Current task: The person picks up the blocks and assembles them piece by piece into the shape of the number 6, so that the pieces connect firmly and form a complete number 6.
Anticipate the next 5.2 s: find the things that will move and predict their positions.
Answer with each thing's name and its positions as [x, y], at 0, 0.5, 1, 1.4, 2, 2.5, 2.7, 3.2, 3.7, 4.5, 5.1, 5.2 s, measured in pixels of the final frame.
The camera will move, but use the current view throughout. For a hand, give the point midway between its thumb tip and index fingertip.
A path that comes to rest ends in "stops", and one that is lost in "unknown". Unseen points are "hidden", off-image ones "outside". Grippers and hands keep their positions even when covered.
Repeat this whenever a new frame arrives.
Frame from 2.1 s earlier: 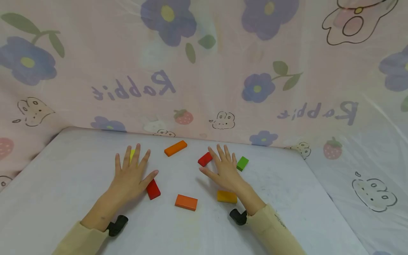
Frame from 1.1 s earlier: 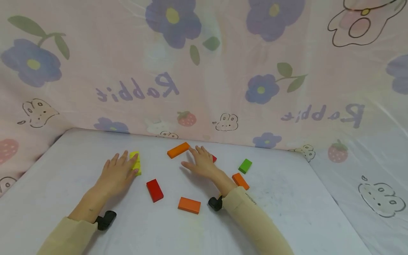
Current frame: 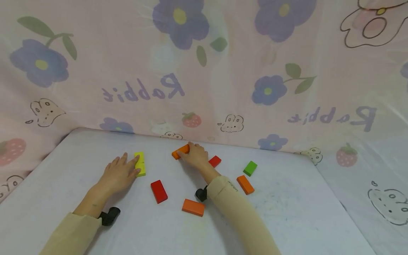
long lemon-yellow block: [140, 164] [141, 163] [151, 164] [159, 165] [172, 171] [177, 174] [179, 175] stops
left hand: [139, 166] [140, 166] [150, 166] [158, 167] [170, 174] [175, 177] [178, 177] stops
right hand: [185, 148] [184, 149] [186, 152] [187, 153] [188, 152] [188, 152] [188, 152] [188, 151] [189, 152] [197, 153] [202, 166] [201, 168]

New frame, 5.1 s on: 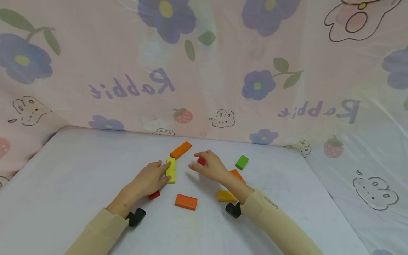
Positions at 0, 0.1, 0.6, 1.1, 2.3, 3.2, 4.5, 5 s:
orange block: [186, 202] [186, 202] [186, 202] [186, 202] [186, 202] [186, 185] [185, 179] [185, 179]
right hand: [193, 162] [193, 164] [190, 181] [189, 196] [190, 203] [189, 186] [189, 179] [201, 163]

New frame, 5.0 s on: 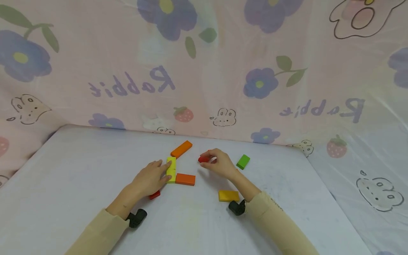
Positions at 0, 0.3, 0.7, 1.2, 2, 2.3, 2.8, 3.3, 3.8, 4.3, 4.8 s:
red block: [205, 158] [206, 158] [206, 157] [206, 158] [207, 168] [208, 172] [208, 177] [205, 181] stops
right hand: [202, 162] [206, 157] [208, 157] [209, 160] [210, 170] [211, 175] [211, 179] [209, 184] stops

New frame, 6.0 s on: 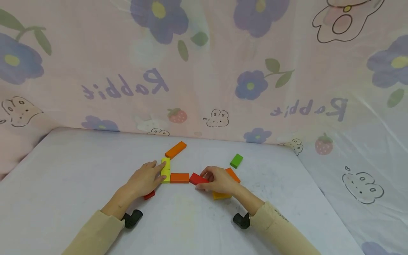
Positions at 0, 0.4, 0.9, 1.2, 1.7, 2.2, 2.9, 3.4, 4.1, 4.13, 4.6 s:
golden-yellow block: [221, 196] [221, 196] [222, 192] [223, 193] [223, 193] [219, 194] [211, 198] [208, 197] stops
right hand: [201, 184] [206, 184] [215, 192] [219, 194] [224, 196] [220, 197] [212, 199] [212, 196] stops

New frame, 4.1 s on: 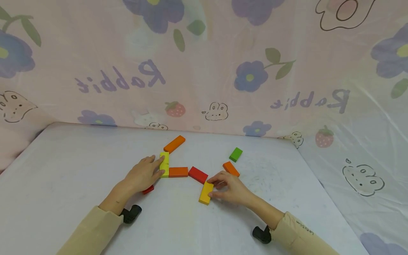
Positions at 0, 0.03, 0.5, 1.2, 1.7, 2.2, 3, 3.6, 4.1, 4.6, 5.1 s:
orange block: [231, 169] [231, 169] [231, 169] [231, 169] [231, 170] [231, 169] [226, 173] [212, 173] [204, 177] [192, 182] [184, 185]
right hand: [209, 190] [209, 190] [211, 190] [225, 173] [232, 171] [234, 173] [229, 176] [214, 176] [206, 179] [194, 185] [185, 188]

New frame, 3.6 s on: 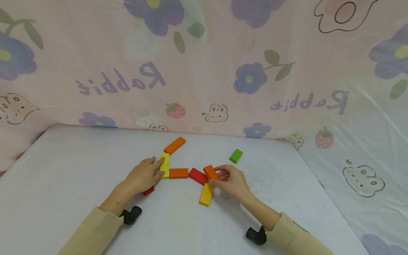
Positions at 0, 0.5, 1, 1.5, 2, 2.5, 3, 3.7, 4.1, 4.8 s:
orange block: [212, 174] [205, 177] [192, 183] [184, 186] [173, 189] [166, 190] stops
right hand: [214, 178] [207, 181] [194, 186] [185, 189] [173, 192] [166, 194] [165, 192] [168, 192] [172, 193] [172, 193]

